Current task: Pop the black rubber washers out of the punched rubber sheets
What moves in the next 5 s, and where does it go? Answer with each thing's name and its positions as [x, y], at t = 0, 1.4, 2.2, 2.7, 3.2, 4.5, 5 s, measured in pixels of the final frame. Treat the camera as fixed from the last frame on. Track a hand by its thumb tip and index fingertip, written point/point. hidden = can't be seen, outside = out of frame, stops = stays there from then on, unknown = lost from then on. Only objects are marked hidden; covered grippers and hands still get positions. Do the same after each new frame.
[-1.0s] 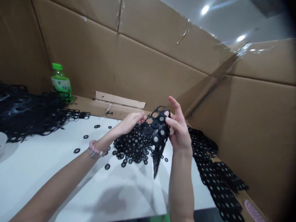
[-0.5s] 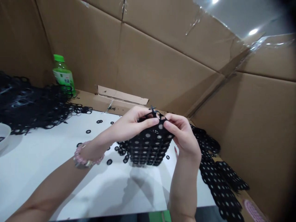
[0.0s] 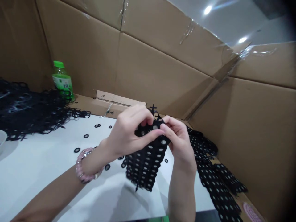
black punched rubber sheet: [147, 151] [166, 144] [158, 154] [163, 154] [153, 143] [150, 145] [154, 142]
left hand: [160, 125]/[149, 124] [128, 96]/[125, 106] [159, 128]/[147, 130] [130, 101]/[123, 108] [135, 124]/[131, 127] [157, 130]/[161, 125] [157, 131]/[151, 132]
right hand: [161, 124]/[161, 130] [176, 123]/[173, 126] [154, 125]/[162, 135] [169, 132]/[169, 126] [159, 130]/[163, 127] [166, 129]/[166, 129] [165, 124]/[164, 124]

